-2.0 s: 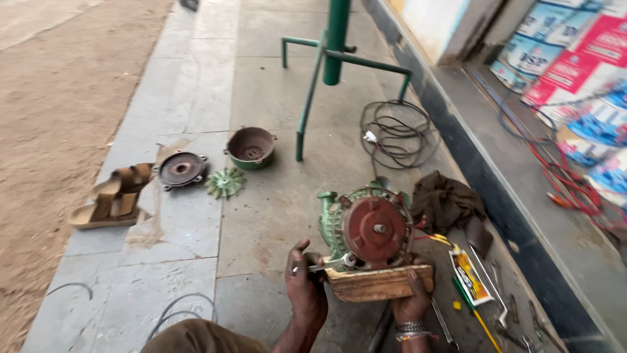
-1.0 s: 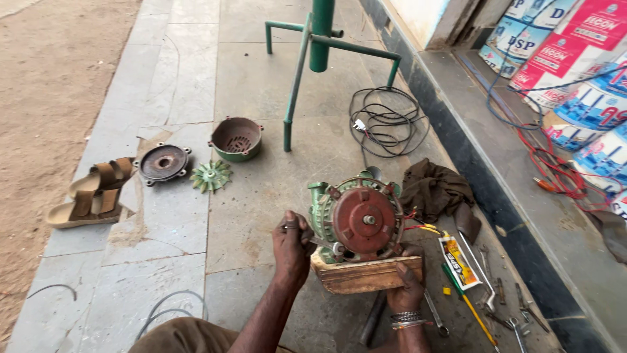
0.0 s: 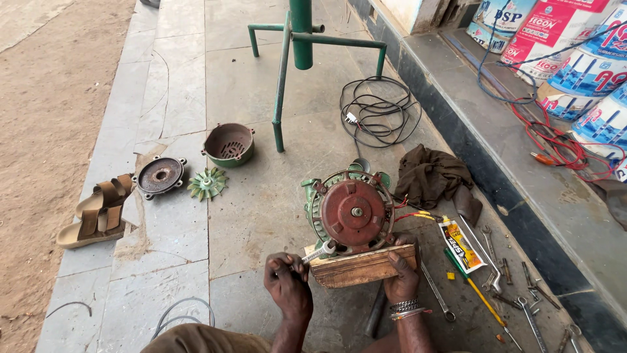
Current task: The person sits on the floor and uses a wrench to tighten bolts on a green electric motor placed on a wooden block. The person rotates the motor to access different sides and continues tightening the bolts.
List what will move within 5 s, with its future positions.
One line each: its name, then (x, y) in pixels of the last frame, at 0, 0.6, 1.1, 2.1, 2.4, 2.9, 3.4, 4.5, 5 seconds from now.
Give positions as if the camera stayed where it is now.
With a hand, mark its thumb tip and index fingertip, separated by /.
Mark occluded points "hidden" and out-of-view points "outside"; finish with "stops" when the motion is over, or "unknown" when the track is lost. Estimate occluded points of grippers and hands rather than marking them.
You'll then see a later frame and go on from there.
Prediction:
silver open-ended wrench: (308, 259) (312, 266) (315, 267) (315, 263) (305, 257) (336, 171) (356, 180) (415, 250) (425, 252)
left hand: (270, 259)/(288, 260) (297, 263)/(300, 259) (312, 269)/(309, 257) (310, 257)/(309, 243) (311, 264)/(311, 262) (335, 175)/(337, 169) (357, 175)/(359, 172) (374, 200)/(366, 180) (363, 208)/(356, 189)
right hand: (392, 254)/(399, 245) (391, 253)/(398, 244) (389, 253)/(396, 243) (387, 250)/(395, 243) (391, 250)/(398, 240) (415, 212)/(406, 199) (407, 175)/(406, 167) (424, 263)/(421, 259) (430, 258)/(425, 250)

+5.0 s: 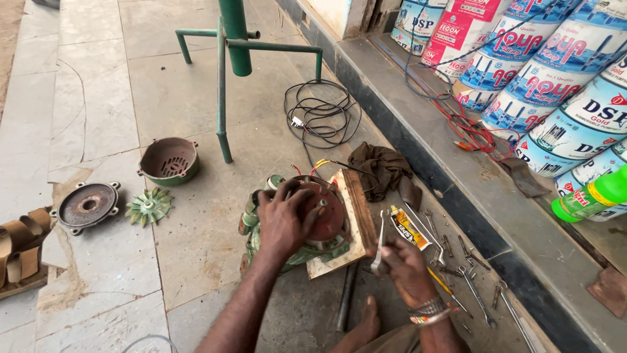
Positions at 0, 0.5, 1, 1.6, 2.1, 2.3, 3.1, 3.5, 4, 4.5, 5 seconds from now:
green electric motor with red end cover and wooden base: (308, 222) (282, 222) stops
silver open-ended wrench: (379, 242) (360, 228) (354, 206) (348, 242) (351, 238) (338, 248) (332, 247) (321, 255) (363, 231) (345, 230) (343, 235)
left hand: (319, 211)/(310, 194) (289, 212)/(281, 193) (280, 224)/(265, 206) (292, 216)/(275, 195) (294, 216)/(275, 197) (295, 215)/(278, 193) (291, 218)/(284, 199) stops
right hand: (384, 247)/(379, 241) (346, 229)/(375, 213) (355, 207)/(374, 192) (354, 240)/(361, 245) (353, 234)/(359, 233) (339, 244)/(344, 241) (331, 244)/(332, 245) (324, 252)/(320, 256) (363, 233)/(361, 224) (343, 235)/(339, 225) (345, 237)/(342, 231)

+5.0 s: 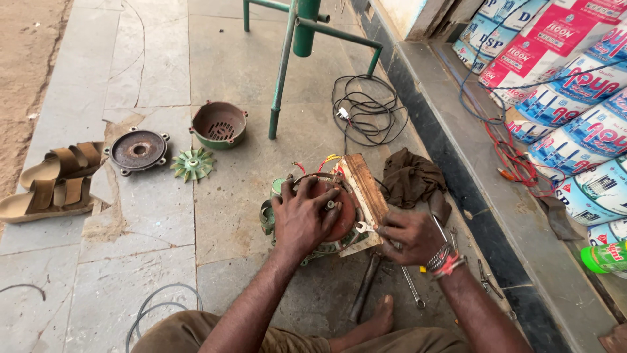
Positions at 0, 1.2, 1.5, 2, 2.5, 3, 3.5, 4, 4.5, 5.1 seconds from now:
silver open-ended wrench: (382, 235) (376, 244) (344, 249) (350, 270) (354, 286) (344, 270) (336, 277) (344, 269) (339, 274) (363, 264)
left hand: (337, 209)/(335, 190) (338, 211)/(334, 191) (338, 204)/(331, 183) (334, 224)/(319, 181) (309, 259)/(304, 194) (311, 264)/(312, 199) (320, 266)/(316, 198) (323, 267)/(318, 199) (323, 272)/(316, 202) (326, 266)/(316, 201)
right hand: (383, 238)/(382, 232) (376, 242)/(372, 236) (331, 264)/(323, 254) (356, 305)/(339, 267) (361, 290)/(354, 284) (346, 272)/(339, 275) (337, 270)/(331, 277) (342, 264)/(342, 274) (339, 268)/(335, 279) (364, 267)/(363, 266)

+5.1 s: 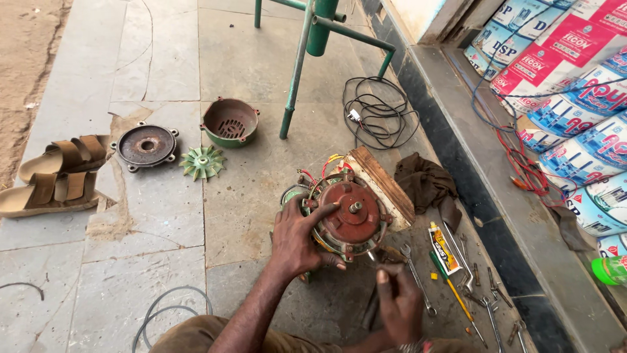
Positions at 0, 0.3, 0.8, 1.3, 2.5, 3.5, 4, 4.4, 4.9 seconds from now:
silver open-ended wrench: (380, 270) (376, 257) (378, 251) (372, 269) (357, 275) (354, 278) (360, 285) (356, 286) (331, 278)
left hand: (343, 271)/(335, 203) (345, 272)/(334, 205) (347, 271)/(336, 203) (348, 271)/(336, 202) (341, 277)/(327, 208) (346, 276)/(330, 208) (339, 267)/(303, 192) (339, 263)/(302, 201) (337, 264)/(304, 200)
right hand: (381, 273)/(380, 271) (374, 258)/(374, 256) (368, 249)/(380, 248) (370, 271)/(367, 260) (357, 270)/(353, 258) (354, 276)/(353, 264) (376, 319)/(371, 308) (359, 314)/(355, 315) (324, 279)/(307, 284)

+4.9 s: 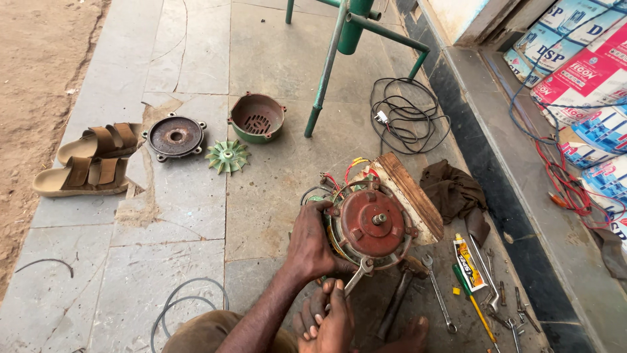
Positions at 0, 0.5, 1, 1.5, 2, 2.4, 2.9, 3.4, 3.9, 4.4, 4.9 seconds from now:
silver open-ended wrench: (351, 284) (356, 282) (345, 315) (393, 276) (389, 280) (379, 286) (375, 289) (369, 289) (355, 287) (336, 279) (308, 302)
left hand: (358, 271)/(328, 203) (360, 269)/(328, 204) (363, 267)/(330, 200) (362, 269)/(328, 199) (369, 280)/(339, 201) (372, 278)/(339, 203) (365, 223)/(330, 187) (384, 224)/(343, 169) (384, 223)/(344, 174) stops
right hand: (342, 285)/(325, 289) (353, 289)/(336, 297) (357, 294)/(348, 305) (401, 273)/(400, 288) (393, 269)/(395, 285) (376, 291)/(371, 293) (374, 289)/(370, 293) (372, 283)/(364, 294) (346, 294)/(355, 301) (329, 265)/(319, 278) (337, 277)/(319, 294)

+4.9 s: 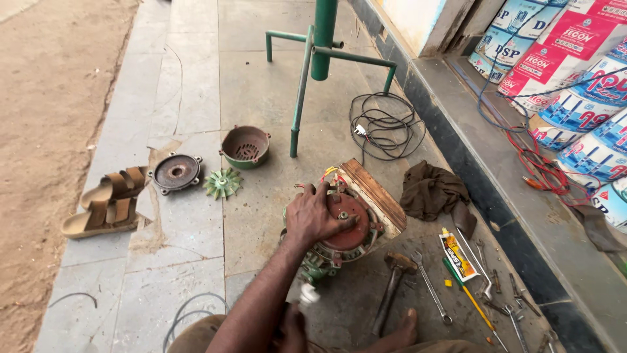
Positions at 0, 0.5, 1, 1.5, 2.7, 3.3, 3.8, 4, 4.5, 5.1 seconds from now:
green electric motor with red end cover and wooden base: (341, 220) (339, 228) (337, 234) (334, 235) (324, 236) stops
silver open-ended wrench: (302, 306) (370, 181) (388, 223) (372, 261) (381, 208) (377, 207) (380, 213) (388, 221) (385, 218) (385, 224)
left hand: (356, 224)/(323, 185) (345, 234)/(347, 189) (329, 233)/(352, 178) (340, 225)/(330, 194) (344, 221)/(344, 198) (346, 220)/(345, 197) stops
right hand: (326, 280)/(312, 298) (370, 175)/(365, 173) (387, 221)/(390, 219) (367, 261)/(375, 254) (373, 205)/(388, 203) (371, 198)/(385, 200) (369, 198)/(386, 211) (376, 208)/(387, 221) (371, 209)/(383, 217) (372, 219)/(380, 222)

